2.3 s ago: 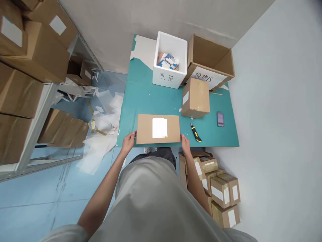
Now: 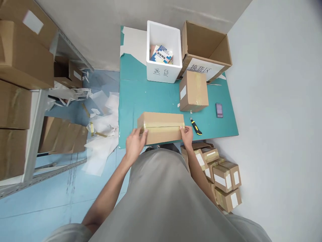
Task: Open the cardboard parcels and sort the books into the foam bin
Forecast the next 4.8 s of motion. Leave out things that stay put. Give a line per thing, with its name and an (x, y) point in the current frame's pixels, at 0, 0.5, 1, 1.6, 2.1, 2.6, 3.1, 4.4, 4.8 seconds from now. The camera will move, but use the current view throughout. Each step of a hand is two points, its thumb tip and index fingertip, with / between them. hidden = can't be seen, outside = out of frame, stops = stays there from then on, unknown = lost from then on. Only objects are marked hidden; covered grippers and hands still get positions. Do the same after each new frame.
long taped cardboard box: (161, 128) (141, 129) (141, 132) (163, 119) (163, 118) (169, 122) (161, 110) (165, 116) (163, 115)
short taped cardboard box: (194, 91) (194, 91) (194, 91) (194, 91) (194, 91) (194, 91) (194, 91) (206, 92) (206, 89)
left hand: (148, 132)/(145, 128) (115, 136)/(117, 139) unknown
right hand: (181, 127)/(184, 127) (137, 133)/(139, 132) (133, 143)/(134, 142) (185, 124)/(185, 124) (180, 130)/(179, 125) (185, 123)/(184, 123) (176, 105)/(177, 109) (222, 102)/(218, 102) (191, 128)/(192, 127)

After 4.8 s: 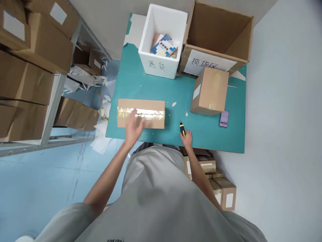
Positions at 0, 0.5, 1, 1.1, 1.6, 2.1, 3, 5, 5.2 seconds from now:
long taped cardboard box: (141, 114) (144, 116) (141, 123) (142, 123) (142, 122) (143, 121) (148, 122) (158, 121) (159, 119)
yellow and black utility knife: (183, 130) (173, 124) (164, 122) (149, 123) (131, 125) (129, 123) (145, 122) (181, 119) (178, 115)
left hand: (145, 119)/(138, 110) (129, 124)/(122, 112) (125, 127)/(127, 117) (126, 127)/(129, 117) unknown
right hand: (180, 133)/(183, 132) (172, 123)/(171, 125) (161, 127)/(164, 121) (147, 127)/(149, 119) (128, 127)/(132, 119) (132, 125)/(129, 117) (152, 124)/(146, 119) (172, 118)/(177, 125) (171, 115)/(177, 122)

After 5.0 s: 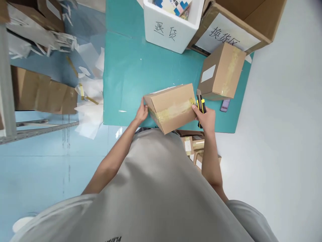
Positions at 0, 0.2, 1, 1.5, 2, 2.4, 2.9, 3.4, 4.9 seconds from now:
long taped cardboard box: (171, 108) (171, 106) (165, 103) (165, 103) (167, 103) (170, 103) (177, 106) (174, 106) (177, 107)
yellow and black utility knife: (201, 108) (198, 102) (158, 116) (155, 114) (167, 130) (199, 111) (202, 117) (197, 116) (197, 118)
right hand: (192, 106)/(195, 113) (192, 102)/(195, 110) (158, 122)/(162, 112) (156, 125)/(161, 114) (170, 136)/(174, 123) (200, 114)/(201, 107) (202, 121)/(202, 114) (198, 120)/(198, 112) (199, 127)/(199, 117)

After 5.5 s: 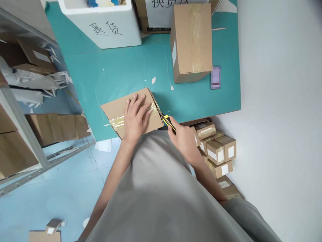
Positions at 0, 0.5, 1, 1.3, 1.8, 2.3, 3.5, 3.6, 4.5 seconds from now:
long taped cardboard box: (132, 113) (132, 113) (130, 112) (128, 112) (113, 128) (130, 114) (116, 118) (118, 118) (133, 113)
yellow and black utility knife: (169, 122) (166, 125) (161, 116) (171, 117) (148, 107) (165, 107) (111, 119) (111, 119) (171, 102)
left hand: (151, 112)/(151, 105) (151, 112)/(150, 105) (148, 112)/(149, 101) (145, 113)/(147, 101) (92, 147)/(90, 134) (104, 128)/(106, 118) (107, 126)/(108, 117) (106, 126)/(108, 117) (110, 121)/(107, 116)
right hand: (170, 127)/(169, 117) (170, 136)/(169, 121) (165, 125)/(165, 112) (171, 122)/(171, 109) (143, 106)/(148, 110) (159, 105)/(163, 106) (110, 122)/(115, 116) (109, 122)/(115, 116) (171, 105)/(170, 103)

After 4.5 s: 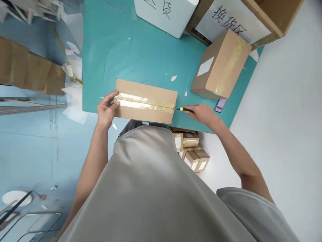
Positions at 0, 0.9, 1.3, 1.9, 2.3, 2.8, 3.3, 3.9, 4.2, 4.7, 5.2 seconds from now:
long taped cardboard box: (146, 103) (154, 96) (158, 104) (153, 104) (150, 103) (151, 104) (155, 104) (161, 105) (163, 105) (162, 105) (160, 105)
yellow and black utility knife: (187, 110) (194, 105) (174, 107) (62, 107) (63, 105) (80, 113) (117, 130) (201, 124) (200, 120) (201, 112) (216, 134)
left hand: (121, 101)/(118, 94) (123, 97)/(116, 87) (139, 95)/(140, 82) (139, 92)/(143, 84) (137, 91)/(142, 84) (137, 92)/(142, 84) (137, 91)/(141, 81) (163, 103)/(159, 84) (163, 103)/(160, 84) (164, 104)/(160, 84) (159, 102)/(154, 84)
right hand: (187, 113)/(185, 110) (181, 103)/(182, 112) (180, 103)/(182, 111) (141, 123)/(152, 111) (133, 125)/(145, 112) (134, 131)/(142, 116) (139, 136)/(144, 121) (185, 124)/(187, 115) (184, 124)/(188, 112) (184, 122)/(190, 108) (192, 134)/(196, 122)

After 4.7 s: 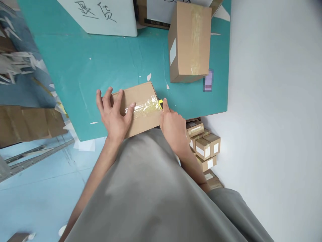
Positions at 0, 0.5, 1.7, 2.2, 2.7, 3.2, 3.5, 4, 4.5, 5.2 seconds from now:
long taped cardboard box: (136, 110) (134, 110) (127, 107) (129, 104) (128, 108) (118, 102) (121, 100) (124, 107) (123, 110) (123, 105)
yellow and black utility knife: (161, 104) (178, 122) (117, 135) stops
left hand: (137, 108)/(124, 90) (129, 108)/(118, 92) (95, 109)/(105, 114) (98, 111)/(99, 109) (112, 130)/(108, 117) (104, 138)/(111, 134) (119, 139)/(121, 134) (132, 122)/(130, 114) (113, 126)/(107, 116) (149, 112)/(153, 111)
right hand: (165, 117)/(167, 101) (176, 126)/(178, 112) (155, 107)/(157, 100) (157, 99)/(158, 98) (146, 98)/(152, 89) (136, 86)/(139, 73) (129, 93)/(131, 70) (148, 101)/(142, 89) (162, 106)/(162, 92) (161, 110)/(157, 98)

